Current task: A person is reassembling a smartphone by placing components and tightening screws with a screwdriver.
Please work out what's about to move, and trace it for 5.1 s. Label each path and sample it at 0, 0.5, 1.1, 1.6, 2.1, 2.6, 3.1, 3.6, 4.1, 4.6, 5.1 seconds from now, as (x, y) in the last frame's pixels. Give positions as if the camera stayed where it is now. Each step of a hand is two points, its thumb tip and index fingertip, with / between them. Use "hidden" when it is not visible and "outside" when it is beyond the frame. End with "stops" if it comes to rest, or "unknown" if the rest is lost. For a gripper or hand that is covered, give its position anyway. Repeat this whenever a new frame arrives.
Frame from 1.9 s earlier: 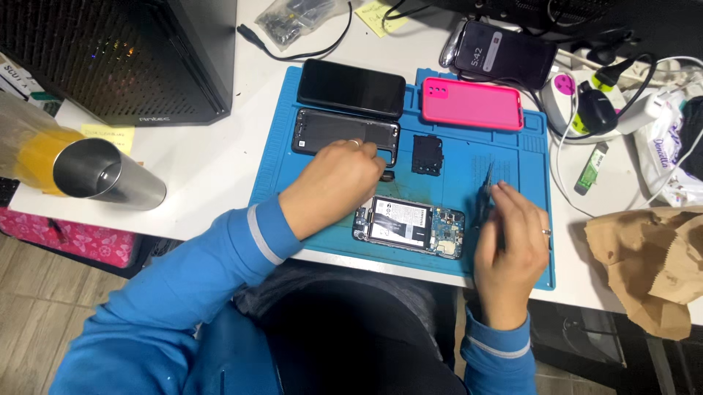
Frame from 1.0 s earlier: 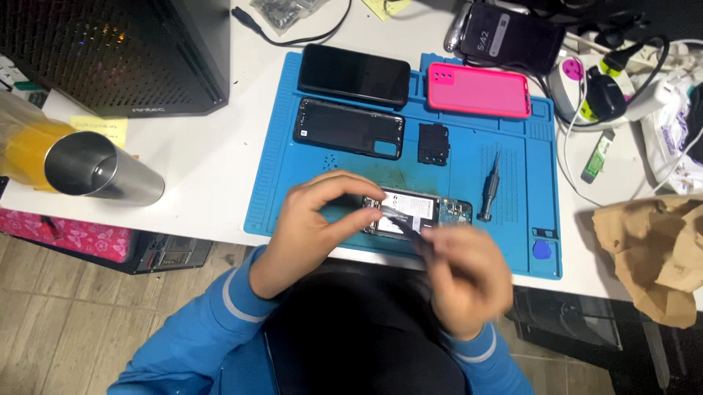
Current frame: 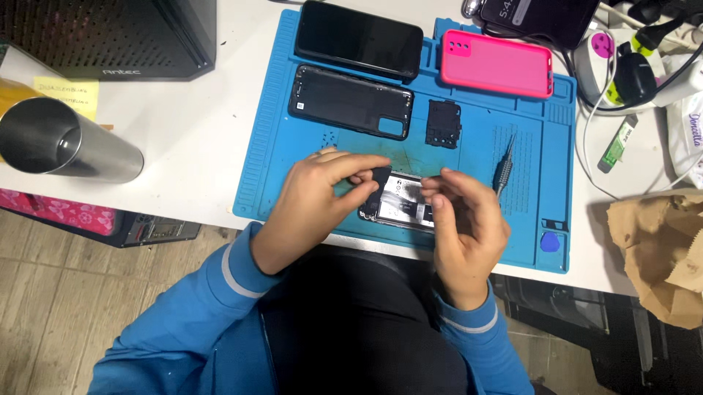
left hand: (372, 183)/(387, 161) (369, 184)/(381, 162) (366, 186)/(375, 173) (367, 194)/(376, 172) (371, 192)/(376, 174) (366, 186)/(375, 168) (363, 208)/(364, 174) (367, 221)/(372, 176) (372, 219)/(366, 179) (364, 214)/(367, 176) (363, 214)/(365, 174)
right hand: (439, 194)/(445, 174) (434, 193)/(432, 179) (367, 220)/(369, 212) (361, 230)/(365, 217) (361, 229)/(361, 215) (359, 227)/(357, 210) (366, 221)/(369, 214) (382, 208)/(379, 216) (373, 216)/(369, 210) (384, 218)/(372, 210) (389, 212)/(369, 206)

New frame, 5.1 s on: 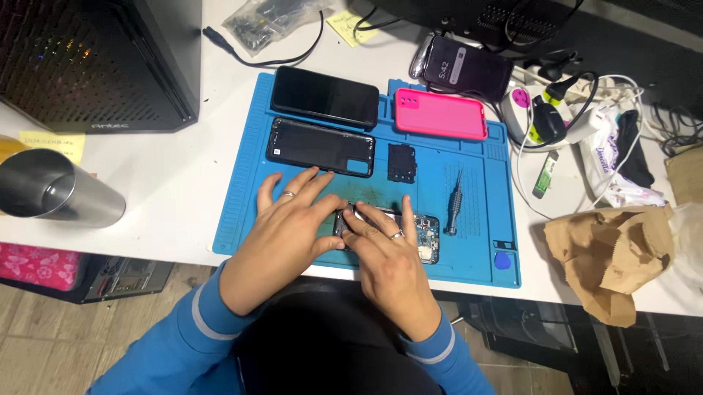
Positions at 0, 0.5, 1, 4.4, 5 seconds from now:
left hand: (339, 246)/(339, 210) (343, 258)/(345, 205) (345, 257)/(343, 202) (339, 236)/(347, 237) (340, 234)/(348, 230)
right hand: (361, 242)/(343, 237) (457, 232)/(437, 209) (450, 221)/(443, 215) unknown

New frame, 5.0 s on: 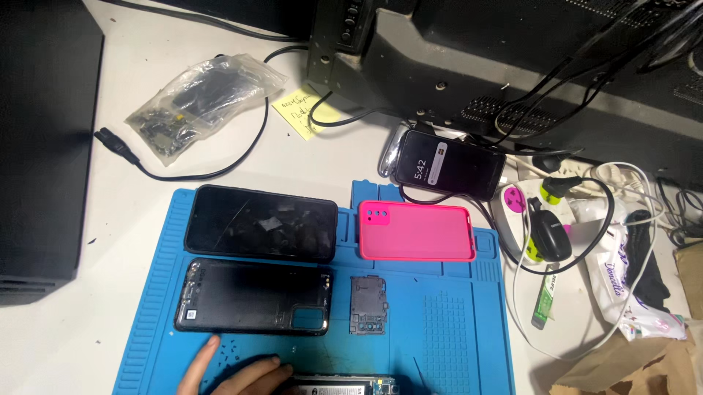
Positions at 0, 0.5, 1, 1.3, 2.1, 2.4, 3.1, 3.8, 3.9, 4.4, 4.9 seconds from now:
black precision screwdriver: hidden (485, 390) outside outside stops
left hand: outside/(302, 385) outside/(257, 385) (206, 389)/(212, 384) outside/(202, 385) (280, 383)/(280, 380) (278, 378)/(278, 374) (276, 375)/(278, 374) (275, 380)/(277, 374) (274, 378)/(277, 373) (275, 382)/(277, 373) (268, 382)/(276, 374)

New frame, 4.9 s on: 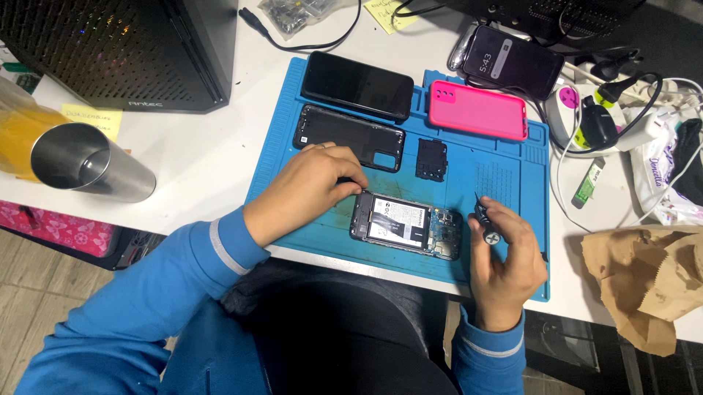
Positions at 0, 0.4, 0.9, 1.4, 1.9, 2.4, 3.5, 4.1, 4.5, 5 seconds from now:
black precision screwdriver: (485, 222) (486, 222) (487, 223) (486, 201) (462, 140) (477, 149) stops
left hand: (357, 187)/(362, 185) (357, 194)/(364, 191) (356, 189)/(363, 188) (359, 244)/(366, 233) (310, 179)/(310, 181) (318, 174)/(318, 196) (383, 189)/(379, 192) (380, 180)/(379, 182) (381, 194)/(376, 197) (380, 194)/(377, 194)
right hand: (473, 215)/(488, 212) (473, 216)/(488, 213) (474, 216)/(488, 214) (487, 203)/(494, 185) (455, 143)/(464, 132) (465, 150)/(477, 142) stops

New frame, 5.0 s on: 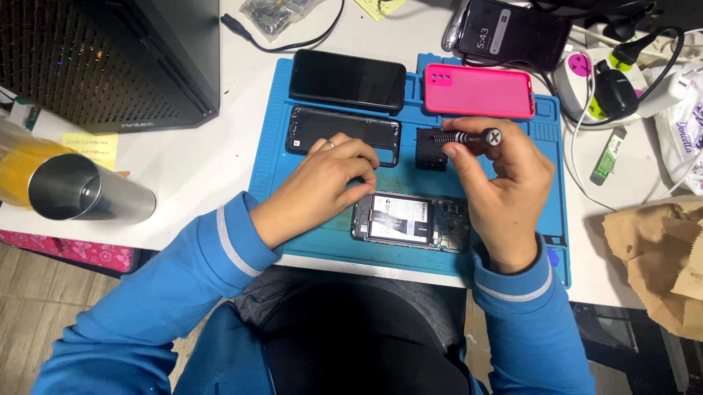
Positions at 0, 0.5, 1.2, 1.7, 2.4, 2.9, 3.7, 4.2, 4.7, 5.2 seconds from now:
black precision screwdriver: (462, 137) (463, 138) (459, 138) (396, 155) (395, 152) (390, 153) (367, 155) (364, 160) (370, 162) (376, 162)
left hand: (373, 191)/(370, 191) (372, 187)/(371, 189) (351, 182)/(366, 178) (341, 240)/(359, 222) stops
right hand: (448, 140)/(458, 131) (448, 140)/(459, 130) (446, 141)/(454, 131) (387, 160)/(388, 150) (386, 160)/(385, 149) (379, 162)/(382, 152) (353, 159)/(357, 140) (367, 151)/(353, 147) (366, 158)/(381, 159) (364, 166)/(376, 158)

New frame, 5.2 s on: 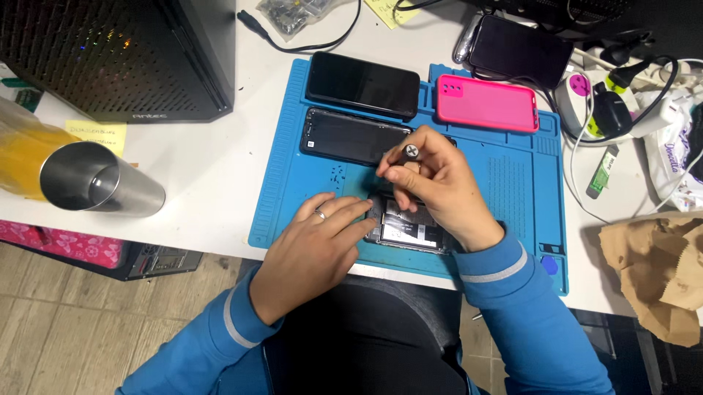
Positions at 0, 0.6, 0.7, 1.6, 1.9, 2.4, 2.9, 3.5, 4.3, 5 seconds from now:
right hand: (387, 171)/(399, 164) (389, 165)/(414, 162) (389, 168)/(409, 162) (394, 168)/(398, 167) (401, 158)/(392, 158) (391, 169)/(412, 167) (391, 167)/(399, 162) (398, 164)/(387, 164) (397, 165)/(383, 167) (396, 170)/(387, 165)

